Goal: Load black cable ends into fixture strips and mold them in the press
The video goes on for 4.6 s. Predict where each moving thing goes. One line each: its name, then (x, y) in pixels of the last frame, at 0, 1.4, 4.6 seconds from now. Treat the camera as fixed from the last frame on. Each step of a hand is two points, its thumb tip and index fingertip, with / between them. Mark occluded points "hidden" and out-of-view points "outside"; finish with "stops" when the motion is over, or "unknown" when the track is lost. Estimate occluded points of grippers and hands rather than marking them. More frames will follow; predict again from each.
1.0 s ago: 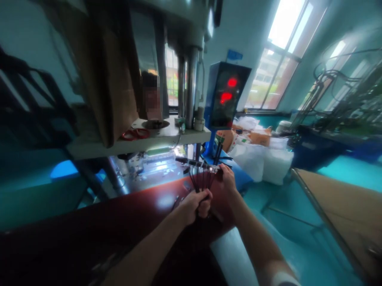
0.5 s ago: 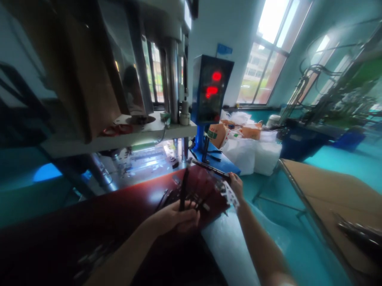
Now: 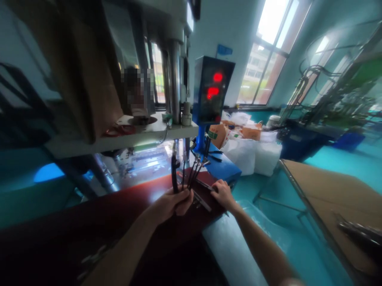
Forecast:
black cable bundle: (182, 186) (151, 173) outside
dark metal fixture strip: (204, 184) (196, 181) hidden
left hand: (190, 190)/(190, 201) (160, 168)/(166, 178) outside
right hand: (213, 190)/(212, 185) (213, 197)/(206, 194) unknown

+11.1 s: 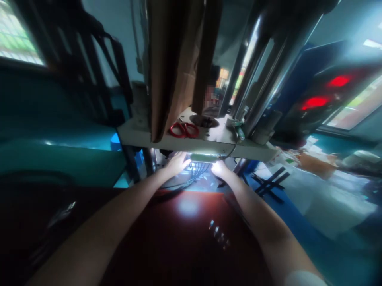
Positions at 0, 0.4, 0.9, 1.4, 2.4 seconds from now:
left hand: (191, 160)/(191, 154) (191, 168)/(193, 160) (194, 165)/(195, 158) (179, 157)/(183, 151) (175, 162)/(185, 155)
right hand: (214, 165)/(206, 162) (199, 165)/(192, 162) (198, 163)/(193, 165) unknown

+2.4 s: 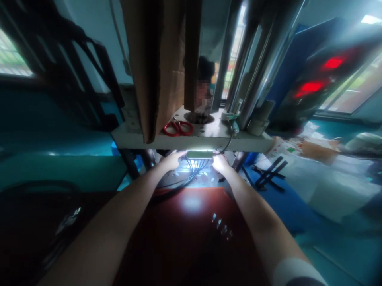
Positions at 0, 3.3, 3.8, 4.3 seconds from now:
black cable bundle: (182, 183) (173, 189) stops

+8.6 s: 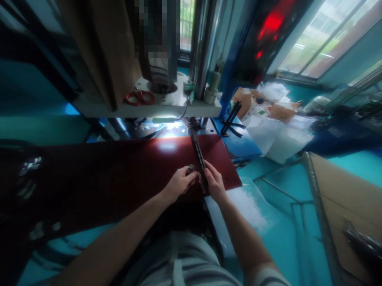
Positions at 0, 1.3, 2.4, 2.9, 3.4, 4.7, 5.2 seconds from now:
black cable bundle: (192, 171) (190, 172) (184, 168) (185, 168) (184, 168) (178, 163) (173, 161)
dark metal fixture strip: (199, 159) (193, 161) (193, 162) (190, 163) stops
left hand: (199, 171)/(194, 176) (196, 174)/(192, 183) (195, 172)/(190, 175) (196, 172)/(191, 176) (192, 169)/(188, 174) (188, 162)/(184, 168) (178, 158)/(177, 162)

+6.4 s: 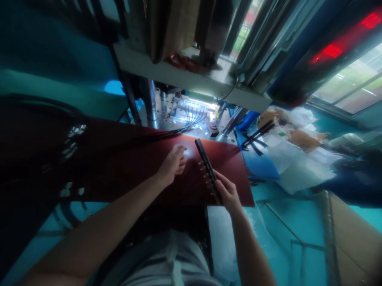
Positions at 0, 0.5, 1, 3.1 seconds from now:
black cable bundle: (178, 131) (178, 131) (178, 131) (183, 139)
black cable bundle: (181, 154) (191, 164) (193, 162) (182, 168)
dark metal fixture strip: (208, 168) (206, 170) (205, 170) (199, 169)
left hand: (185, 146)/(186, 150) (197, 160)/(194, 170) (199, 158)/(200, 166) (189, 148)/(189, 147)

